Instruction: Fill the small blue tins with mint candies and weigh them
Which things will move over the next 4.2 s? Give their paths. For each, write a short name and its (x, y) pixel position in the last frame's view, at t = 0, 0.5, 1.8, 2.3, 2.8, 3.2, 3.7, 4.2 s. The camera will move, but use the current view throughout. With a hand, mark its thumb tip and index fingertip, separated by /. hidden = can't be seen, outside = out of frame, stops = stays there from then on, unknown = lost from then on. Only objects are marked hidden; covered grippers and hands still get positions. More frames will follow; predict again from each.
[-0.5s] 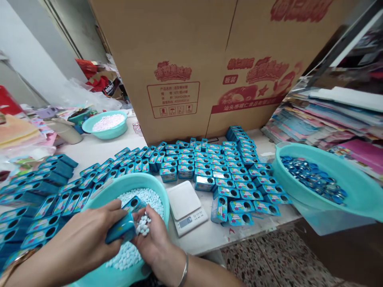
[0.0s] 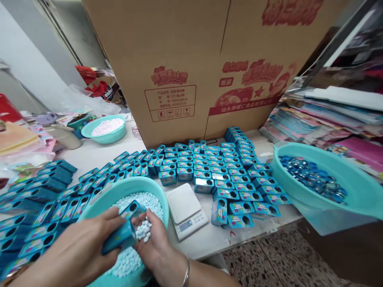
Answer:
small blue tin: hidden (138, 214) (177, 193) (183, 191) stops
handful of pale blue mints: (144, 230) (163, 211) (209, 181) (197, 178) (198, 177) (217, 175) (221, 180) (199, 175)
right hand: (149, 206)/(145, 215) (166, 193)/(164, 197) (212, 168)/(209, 172) (203, 165)/(198, 170) (203, 165)/(200, 170) (216, 165)/(220, 170) (222, 169)/(224, 174) (204, 164)/(199, 169)

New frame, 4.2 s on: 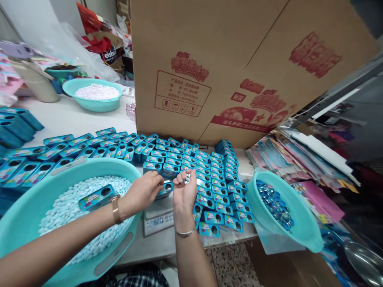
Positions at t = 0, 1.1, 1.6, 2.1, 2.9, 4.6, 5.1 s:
small blue tin: (165, 189) (165, 189) (165, 189) (165, 189) hidden hidden (89, 118)
handful of pale blue mints: (187, 178) (189, 182) (184, 184) (194, 185) (184, 187) (193, 186) (198, 189)
left hand: (162, 186)/(162, 188) (168, 184)/(171, 183) (176, 184)/(178, 184) (170, 181)/(172, 181) (167, 185)/(172, 181) (171, 197)/(172, 190) (88, 102)/(91, 98)
right hand: (195, 169)/(189, 172) (197, 172)/(195, 176) (192, 174)/(189, 176) (201, 177)/(201, 178) (192, 178)/(189, 180) (196, 181)/(198, 177) unknown

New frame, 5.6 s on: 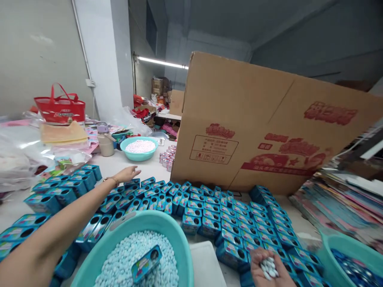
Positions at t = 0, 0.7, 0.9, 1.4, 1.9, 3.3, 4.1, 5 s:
small blue tin: (147, 264) (200, 238) (215, 252) (209, 259) (209, 259) (154, 283) (151, 281) (206, 256)
handful of pale blue mints: (269, 267) (280, 282) outside (262, 266) (249, 250) (165, 275) (165, 275) (238, 266)
left hand: (145, 170)/(144, 168) (207, 251)/(202, 223) (220, 264)/(223, 244) (182, 255)/(169, 215) (184, 267)/(180, 229) (141, 278)/(179, 233) (138, 278)/(172, 229) (215, 266)/(214, 225)
right hand: (267, 254)/(274, 253) (276, 266)/(279, 271) (287, 272)/(288, 276) (264, 247)/(263, 252) (252, 233)/(251, 240) (175, 247)/(169, 256) (173, 249)/(168, 256) (244, 250)/(244, 253)

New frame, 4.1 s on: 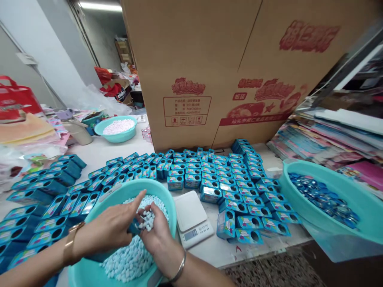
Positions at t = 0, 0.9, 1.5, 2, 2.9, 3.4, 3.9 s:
small blue tin: (133, 226) (169, 199) (192, 200) (192, 200) (171, 195) (136, 209) (134, 211)
handful of pale blue mints: (147, 219) (205, 200) (242, 203) (237, 201) (204, 197) (157, 212) (156, 210)
left hand: (121, 226)/(145, 188) (175, 203)/(175, 176) (190, 200)/(171, 165) (171, 200)/(160, 173) (168, 201)/(175, 188) (131, 215)/(140, 201) (127, 219)/(137, 204)
right hand: (152, 202)/(149, 207) (211, 188)/(210, 190) (248, 194)/(249, 196) (240, 189)/(241, 191) (210, 185)/(208, 188) (162, 195)/(160, 199) (161, 194)/(158, 198)

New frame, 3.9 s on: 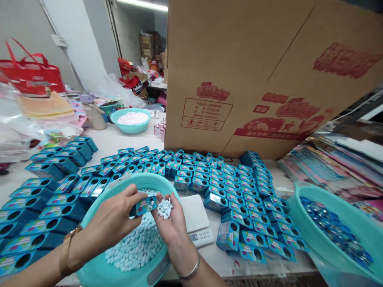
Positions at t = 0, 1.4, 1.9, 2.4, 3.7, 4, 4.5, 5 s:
small blue tin: (144, 206) (80, 145) (87, 143) stops
small blue tin: (44, 170) (44, 170) (37, 172) (21, 149) (199, 202) (199, 202) (184, 184) (139, 211)
handful of pale blue mints: (165, 208) hidden hidden (195, 211) (240, 212) (232, 204) (216, 206) (157, 213)
left hand: (138, 212)/(149, 199) (87, 148)/(87, 146) (26, 170)/(31, 166) (40, 153)/(34, 142) (153, 220)/(149, 194) (189, 214)/(190, 188) (186, 191)/(183, 177) (130, 217)/(144, 207)

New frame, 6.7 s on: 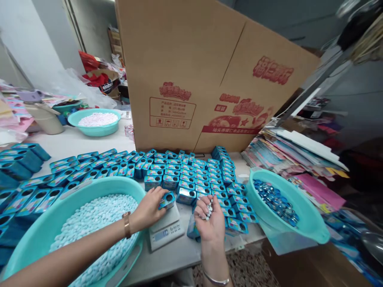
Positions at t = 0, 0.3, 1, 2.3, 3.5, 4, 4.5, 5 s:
handful of pale blue mints: (208, 209) (209, 209) (197, 196) (180, 191) (198, 200) (183, 203) (188, 203) (203, 201)
left hand: (165, 208)/(171, 196) (159, 207)/(155, 177) (148, 211)/(146, 183) (163, 210)/(164, 191) (158, 208)/(159, 191) (176, 200)/(179, 199) (181, 195)/(179, 197) (172, 192)/(173, 192)
right hand: (213, 195)/(212, 200) (212, 196)/(213, 200) (200, 185)/(200, 188) (190, 176)/(185, 180) (202, 184)/(202, 189) (188, 187)/(187, 192) (193, 189)/(193, 193) (209, 190)/(210, 193)

